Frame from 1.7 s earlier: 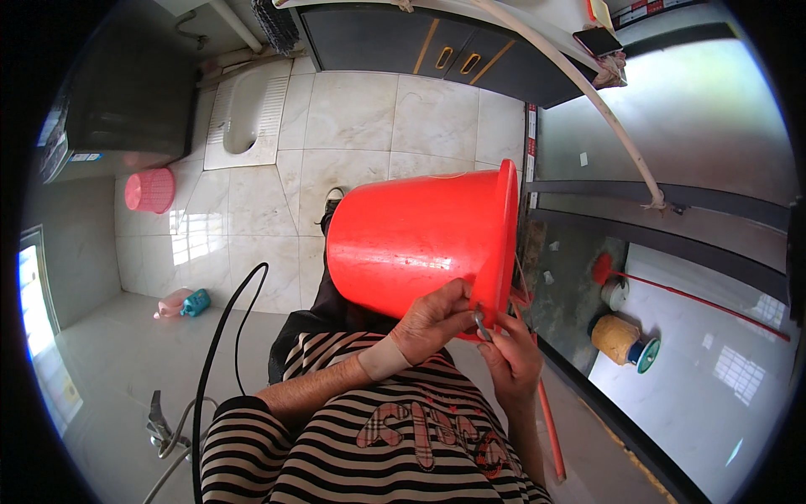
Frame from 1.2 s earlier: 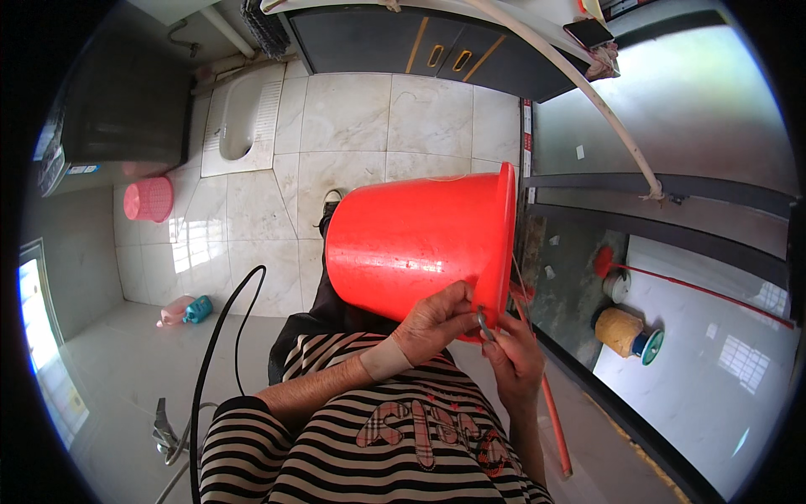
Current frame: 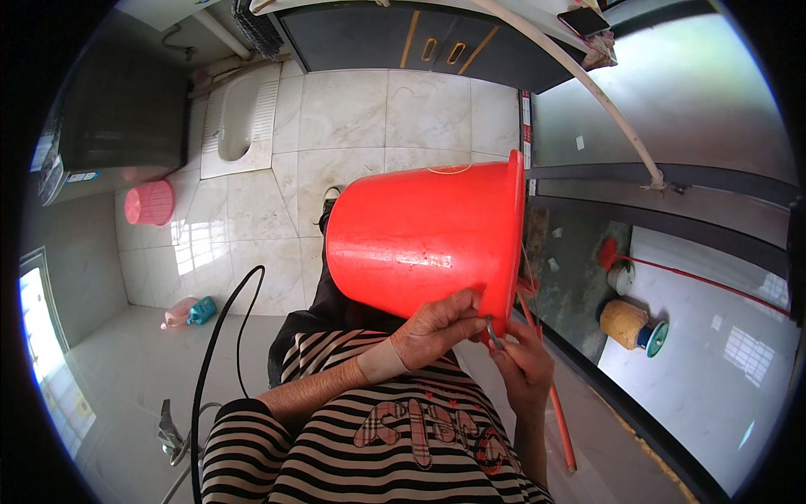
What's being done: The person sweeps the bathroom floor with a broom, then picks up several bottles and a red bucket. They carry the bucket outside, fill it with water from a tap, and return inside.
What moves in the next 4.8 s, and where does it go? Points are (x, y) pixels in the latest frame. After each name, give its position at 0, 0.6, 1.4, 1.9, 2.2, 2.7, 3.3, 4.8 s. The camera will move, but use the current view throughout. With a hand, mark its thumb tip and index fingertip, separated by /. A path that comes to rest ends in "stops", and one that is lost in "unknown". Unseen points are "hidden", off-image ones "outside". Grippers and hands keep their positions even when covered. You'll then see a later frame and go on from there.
red plastic bucket: (426, 243) (459, 263) (575, 227) (641, 284) (669, 325) (662, 328) (656, 340) (669, 208)
left hand: (482, 323)/(489, 319) (501, 304)/(500, 281) (543, 160)/(534, 148) (592, 121)/(587, 128) (649, 129)/(645, 135) (663, 187)/(655, 192) (618, 164)/(608, 163) (577, 230)/(565, 223)
right hand: (494, 353)/(495, 338) (507, 329)/(518, 308) (535, 332)/(546, 319) (640, 320)/(643, 322) (671, 373)/(674, 378) (660, 361)/(656, 365) (655, 365)/(652, 363) (678, 223)/(677, 225)

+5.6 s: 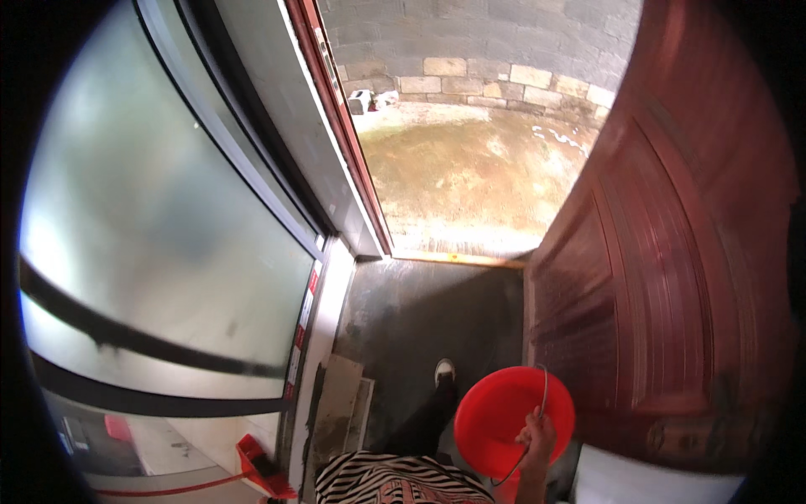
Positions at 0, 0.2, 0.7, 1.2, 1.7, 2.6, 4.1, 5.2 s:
red plastic bucket: (513, 422) (507, 347) (503, 203) (498, 155) (498, 158) (414, 106) (277, 117) (201, 181)
left hand: (278, 464)/(285, 467) (284, 472)/(291, 475) (347, 377)/(348, 381) (386, 311)/(391, 314) (372, 207)/(376, 212) (367, 156)/(372, 156) (257, 151)/(261, 155) (243, 147)/(248, 149)
right hand: (534, 414)/(532, 419) (542, 345)/(542, 350) (536, 192)/(535, 192) (510, 137)/(514, 140) (513, 142)/(517, 144) (408, 97)/(412, 97) (272, 116)/(276, 114) (197, 175)/(199, 177)

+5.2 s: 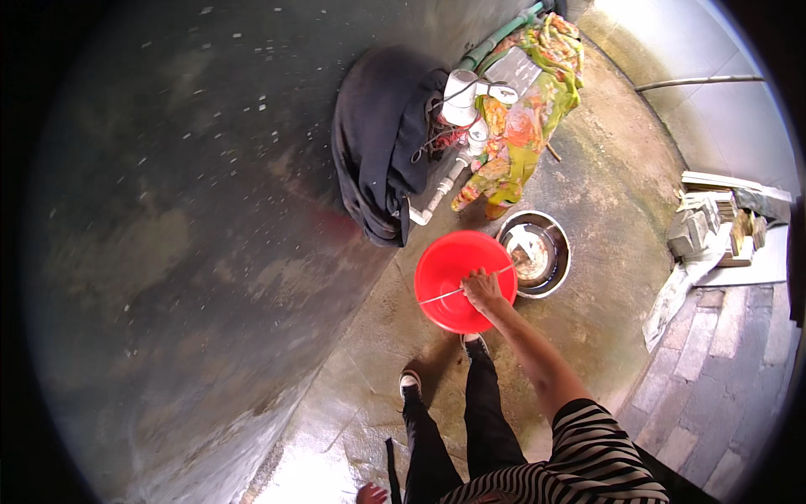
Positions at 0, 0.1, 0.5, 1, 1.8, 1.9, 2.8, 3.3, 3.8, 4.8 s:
red plastic bucket: (465, 281) (460, 267) (450, 251) stops
white plastic tap handle: (500, 93) (500, 93) (500, 93) (487, 98) (475, 73) stops
left hand: (368, 485)/(373, 481) (392, 483)/(396, 479) (418, 463)/(417, 461) (428, 445)/(426, 441) (448, 446)/(446, 443) (450, 444)/(449, 442) (420, 484)/(421, 478) outside (421, 496)/(425, 492) (413, 487)/(418, 483)
right hand: (466, 287)/(466, 285) (464, 278)/(463, 275) (452, 278)/(450, 274) (506, 112)/(489, 89) (450, 27)/(418, 38) (449, 27)/(418, 35) (576, 449)/(580, 458) (563, 446)/(557, 435) (572, 442)/(567, 432) (545, 295)/(542, 301)

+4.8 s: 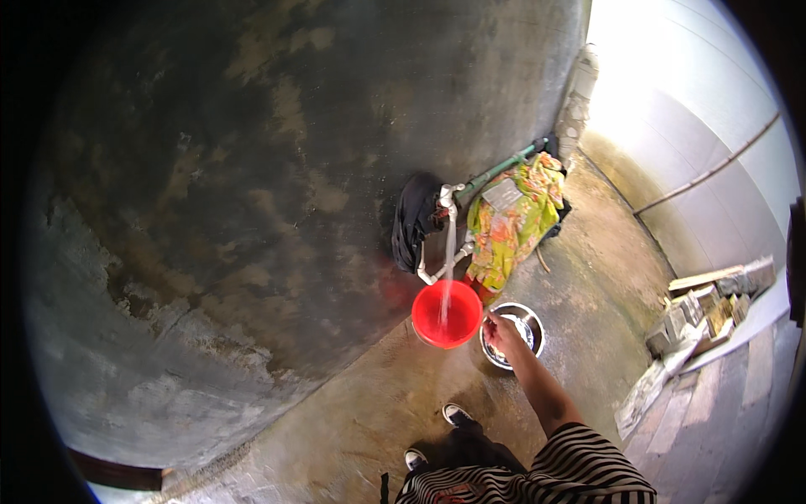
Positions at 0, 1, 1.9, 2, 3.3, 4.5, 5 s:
left hand: (364, 483)/(370, 484) outside outside outside outside/(442, 501) (437, 500)/(442, 498) (439, 497)/(442, 495)
right hand: (487, 311)/(486, 317) (467, 216)/(465, 215) (447, 196)/(445, 182) (446, 196)/(443, 181) (437, 195)/(441, 181) stops

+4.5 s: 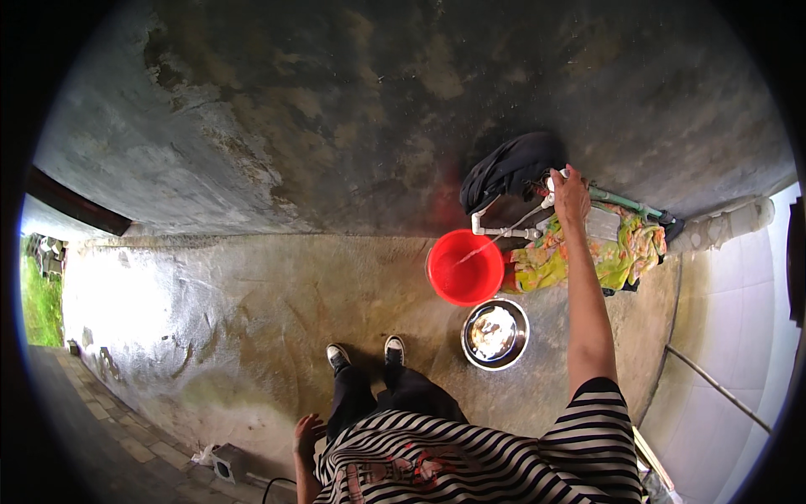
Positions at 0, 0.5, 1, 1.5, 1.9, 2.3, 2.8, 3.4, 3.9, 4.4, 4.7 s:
white plastic tap handle: (562, 175) (562, 176) (564, 176) (561, 176) (564, 175) (555, 172) (565, 173) hidden hidden hidden (542, 170)
left hand: (310, 415)/(316, 414) (313, 414)/(318, 413) (314, 412)/(319, 411) (314, 412)/(319, 411) (313, 414)/(319, 413) (319, 416)/(323, 416) (329, 397)/(333, 399) (329, 393)/(333, 395) (322, 393)/(326, 393) (309, 391)/(313, 390) (317, 421)/(316, 415)

